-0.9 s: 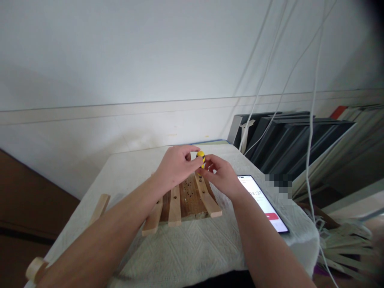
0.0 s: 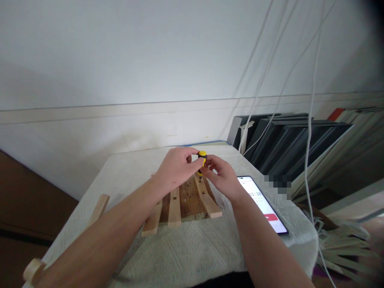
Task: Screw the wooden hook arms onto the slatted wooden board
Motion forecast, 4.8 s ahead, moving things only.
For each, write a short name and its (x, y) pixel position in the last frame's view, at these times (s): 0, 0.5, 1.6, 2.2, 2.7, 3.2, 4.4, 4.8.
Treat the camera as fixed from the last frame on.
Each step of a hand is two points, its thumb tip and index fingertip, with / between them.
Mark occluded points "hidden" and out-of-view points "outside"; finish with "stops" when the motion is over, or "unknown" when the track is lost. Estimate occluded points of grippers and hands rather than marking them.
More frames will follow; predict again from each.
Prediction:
left hand: (205, 159)/(204, 159) (207, 159)/(202, 153) (206, 160)/(203, 161) (204, 159)/(203, 164) (205, 160)/(203, 161) (206, 159)/(202, 160) (206, 159)/(204, 161) (197, 151)/(195, 153)

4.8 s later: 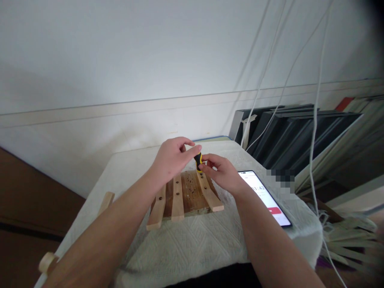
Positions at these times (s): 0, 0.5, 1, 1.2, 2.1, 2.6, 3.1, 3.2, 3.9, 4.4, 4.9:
yellow and black screwdriver: (199, 161) (199, 159) (212, 150) (211, 151) (211, 151) (210, 152) (211, 151) (211, 152) (211, 151) (212, 151) (214, 159)
left hand: (197, 146)/(196, 149) (185, 154)/(195, 148) (199, 160)/(197, 166) (207, 171)/(199, 178) (208, 186)/(210, 188) (205, 185)/(209, 189) (207, 185)/(210, 189) (207, 185)/(210, 187) stops
right hand: (200, 166)/(196, 163) (198, 165)/(199, 160) (213, 151)/(209, 150) (212, 152)/(209, 151) (210, 152)/(208, 151) (210, 153)/(207, 152) (211, 153)/(208, 151) (210, 153)/(208, 151) (210, 153)/(208, 151) (211, 152)/(209, 150) (214, 161)/(213, 160)

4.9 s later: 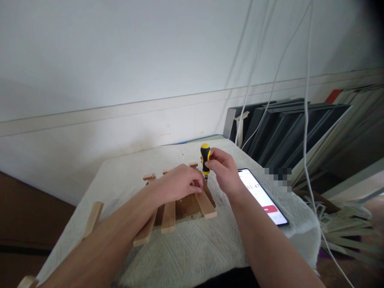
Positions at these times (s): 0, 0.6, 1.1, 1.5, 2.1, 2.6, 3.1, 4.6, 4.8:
yellow and black screwdriver: (205, 161) (205, 164) (204, 164) (202, 164) stops
left hand: (202, 192)/(202, 192) (200, 190)/(202, 193) (195, 188)/(196, 193) (185, 156)/(191, 154) (187, 136)/(192, 144) (203, 160)/(199, 150) (203, 161)/(202, 154) stops
right hand: (206, 163)/(205, 162) (205, 167)/(203, 165) (205, 167)/(203, 164) (201, 168)/(200, 166) stops

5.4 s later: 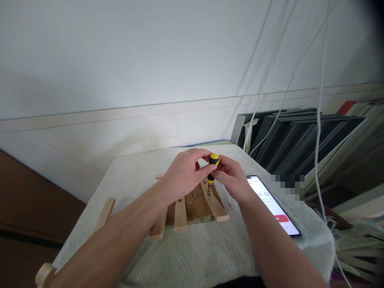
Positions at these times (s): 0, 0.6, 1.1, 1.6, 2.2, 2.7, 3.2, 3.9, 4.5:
left hand: (216, 167)/(215, 160) (212, 164)/(212, 156) (209, 164)/(212, 159) (218, 166)/(212, 163) (215, 162)/(209, 159) (213, 162)/(212, 159) (215, 163)/(211, 163) (211, 161)/(212, 162) (209, 164)/(213, 160)
right hand: (209, 172)/(210, 170) (208, 174)/(206, 171) (207, 176)/(205, 172) (203, 179)/(209, 173) (205, 176)/(208, 172) (208, 176)/(207, 173) (202, 178)/(203, 171) (206, 176)/(207, 173) (206, 175)/(205, 172)

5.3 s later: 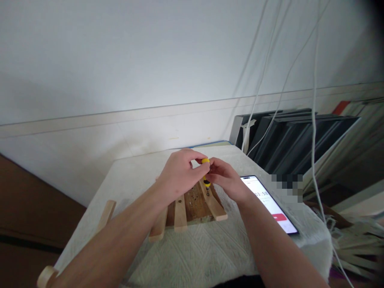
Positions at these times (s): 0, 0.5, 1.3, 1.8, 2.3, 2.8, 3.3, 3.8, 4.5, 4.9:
left hand: (208, 163)/(210, 162) (208, 163)/(206, 153) (210, 165)/(210, 165) (208, 164)/(207, 158) (207, 164)/(207, 162) (206, 163)/(208, 156) (208, 164)/(208, 161) (209, 165)/(208, 167) (210, 167)/(209, 167) (205, 167)/(208, 164)

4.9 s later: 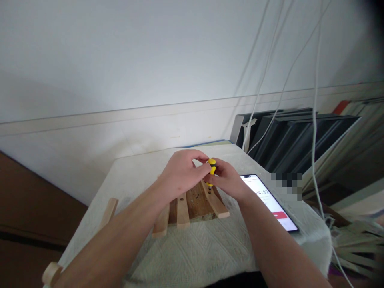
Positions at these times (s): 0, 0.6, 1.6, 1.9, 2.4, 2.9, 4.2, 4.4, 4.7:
yellow and black screwdriver: (211, 174) (224, 157) (74, 277) (96, 262) (122, 234) (116, 242) (213, 136) (208, 148) (214, 148)
curved wooden hook arm: (106, 217) (106, 217) (106, 217) (106, 217) (115, 223) (116, 226) (200, 164) (206, 177) (207, 186)
left hand: (207, 165)/(210, 162) (185, 137)/(188, 142) (25, 267)/(36, 250) (71, 263)/(68, 246) (94, 250)/(94, 229) (92, 249)/(96, 250) (188, 147)/(192, 147) (193, 146)/(196, 147) (198, 156)/(203, 158)
right hand: (203, 176)/(206, 173) (230, 147)/(223, 154) outside/(53, 277) (88, 275)/(81, 261) (120, 241)/(119, 227) (110, 247)/(110, 233) (224, 142)/(219, 137) (210, 153)/(208, 144) (211, 147)/(211, 143)

